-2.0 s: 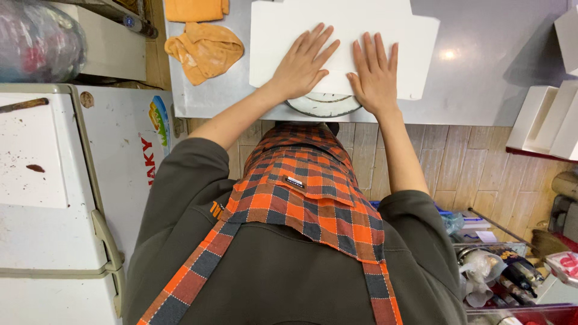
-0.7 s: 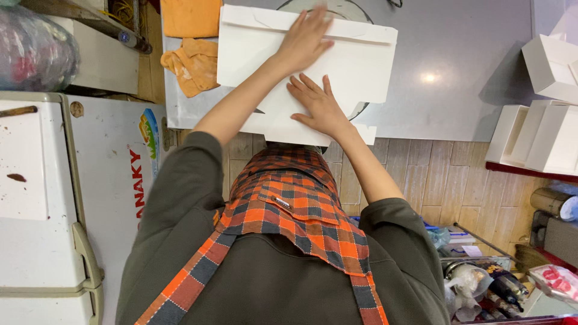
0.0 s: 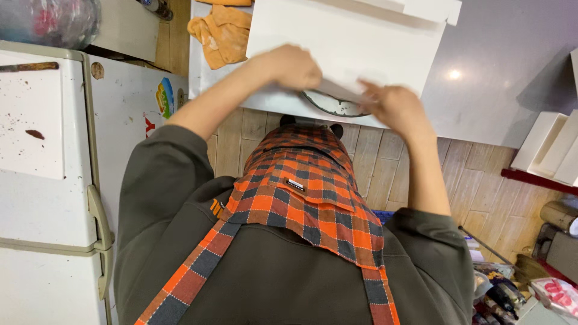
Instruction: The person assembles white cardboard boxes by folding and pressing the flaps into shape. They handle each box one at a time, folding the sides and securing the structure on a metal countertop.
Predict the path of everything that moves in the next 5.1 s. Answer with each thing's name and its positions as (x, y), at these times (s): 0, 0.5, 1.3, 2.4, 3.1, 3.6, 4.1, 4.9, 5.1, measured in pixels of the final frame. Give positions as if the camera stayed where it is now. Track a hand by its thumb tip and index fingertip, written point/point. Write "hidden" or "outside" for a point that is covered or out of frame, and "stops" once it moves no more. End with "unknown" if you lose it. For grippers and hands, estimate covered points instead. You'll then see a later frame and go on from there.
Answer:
white cardboard box: (343, 43) (342, 36) (347, 25) (323, 28) (344, 59) (338, 66) (338, 57) stops
left hand: (310, 84)/(311, 79) (320, 85)/(326, 65) (348, 33)/outside outside (300, 43)/(306, 27) (264, 87)/(287, 73) (314, 62)/(326, 41) (309, 74)/(341, 71) (303, 84)/(320, 76)
right hand: (355, 113)/(359, 80) (345, 90)/(352, 68) (351, 39)/(361, 7) (335, 77)/(334, 64) (377, 94)/(377, 70) (385, 127)/(373, 105) (363, 78)/(366, 82) (350, 85)/(350, 81) (354, 84)/(352, 83)

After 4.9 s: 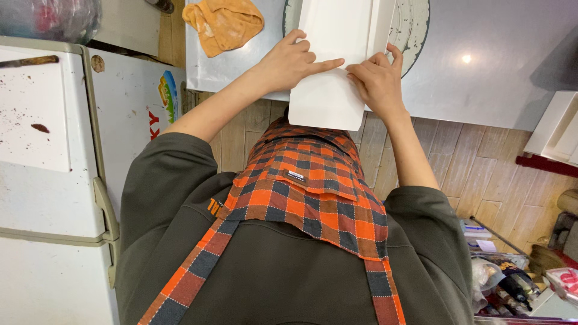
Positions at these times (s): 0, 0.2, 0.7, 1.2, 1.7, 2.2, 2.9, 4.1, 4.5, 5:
white cardboard box: (339, 45) (337, 43) (335, 46) (336, 45) (351, 36) (343, 20) (364, 21) (352, 28) (360, 47) (361, 53)
left hand: (308, 63)/(341, 59) (302, 74)/(320, 64) (300, 85)/(315, 76) (305, 88)/(299, 87) (312, 67)/(309, 58) (286, 44)/(288, 30) (314, 53)/(296, 47) (335, 59)/(327, 47) (325, 95)/(323, 87) (339, 101)/(340, 73)
right hand: (351, 73)/(351, 68) (354, 71)/(353, 71) (350, 72)/(347, 70) (355, 73)/(353, 71) (403, 55)/(410, 37) (370, 61)/(398, 48) (394, 77)/(415, 59) (371, 111)/(388, 78) (387, 116)/(359, 87) (358, 96)/(354, 79)

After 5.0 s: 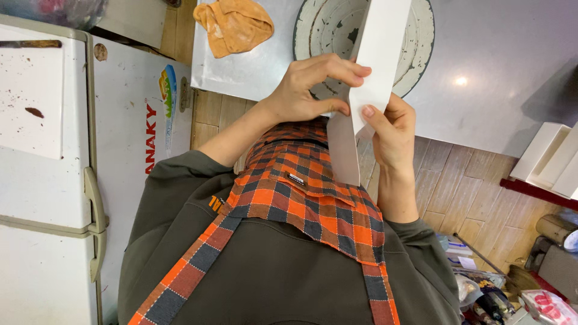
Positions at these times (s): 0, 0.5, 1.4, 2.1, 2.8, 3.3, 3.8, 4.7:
white cardboard box: (375, 68) (379, 70) (371, 45) (342, 50) (341, 58) (330, 55) (336, 58) (340, 67)
left hand: (350, 112)/(354, 85) (355, 116)/(359, 101) (305, 49)/(305, 32) (362, 119)/(367, 109) (409, 80)/(402, 62) (396, 73)/(394, 58) (396, 64)/(404, 54) (387, 35)/(390, 37)
right hand: (368, 108)/(364, 92) (388, 111)/(364, 95) (389, 137)/(429, 85) (410, 91)/(426, 75) (436, 80)/(414, 61) (402, 77)/(397, 68) (401, 96)/(421, 84) (397, 69)/(394, 60)

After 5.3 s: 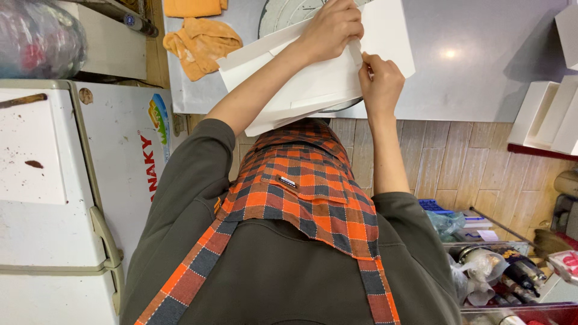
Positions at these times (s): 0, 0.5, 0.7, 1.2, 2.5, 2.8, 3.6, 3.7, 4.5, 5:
white cardboard box: (309, 68) (308, 68) (313, 67) (305, 73) (293, 79) (321, 78) (321, 91) stops
left hand: (354, 37)/(356, 37) (358, 57)/(359, 48) (359, 55)/(359, 46) (361, 57)/(359, 47) (327, 15)/(330, 13) (312, 18)/(314, 13) (297, 37)/(315, 10) (302, 34)/(313, 7) (299, 44)/(297, 36) (337, 32)/(343, 23)
right hand: (366, 63)/(365, 57) (365, 66)/(374, 55) (427, 71)/(427, 59) (417, 67)/(376, 52) (348, 52)/(354, 32) (366, 29)/(367, 12) (367, 31)/(364, 29) (366, 32)/(364, 28) (358, 46)/(361, 33) (361, 43)/(366, 17)

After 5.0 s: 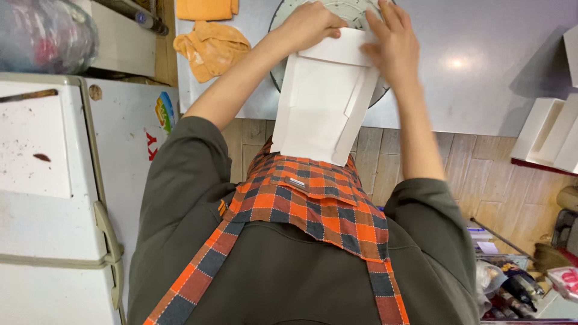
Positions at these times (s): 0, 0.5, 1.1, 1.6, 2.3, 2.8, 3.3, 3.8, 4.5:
left hand: (339, 35)/(346, 26) (335, 36)/(340, 30) (334, 34)/(336, 26) (318, 34)/(318, 21) (309, 26)/(312, 23) (309, 29)/(317, 23) (317, 26)/(320, 23) (316, 28)/(315, 8) (302, 28)/(302, 5)
right hand: (363, 46)/(368, 21) (370, 51)/(344, 37) (327, 84)/(328, 69) (362, 41)/(366, 30) (358, 44)/(360, 28) (355, 41)/(361, 34) (364, 37)/(363, 36) (329, 22)/(327, 12) (325, 23)/(332, 13)

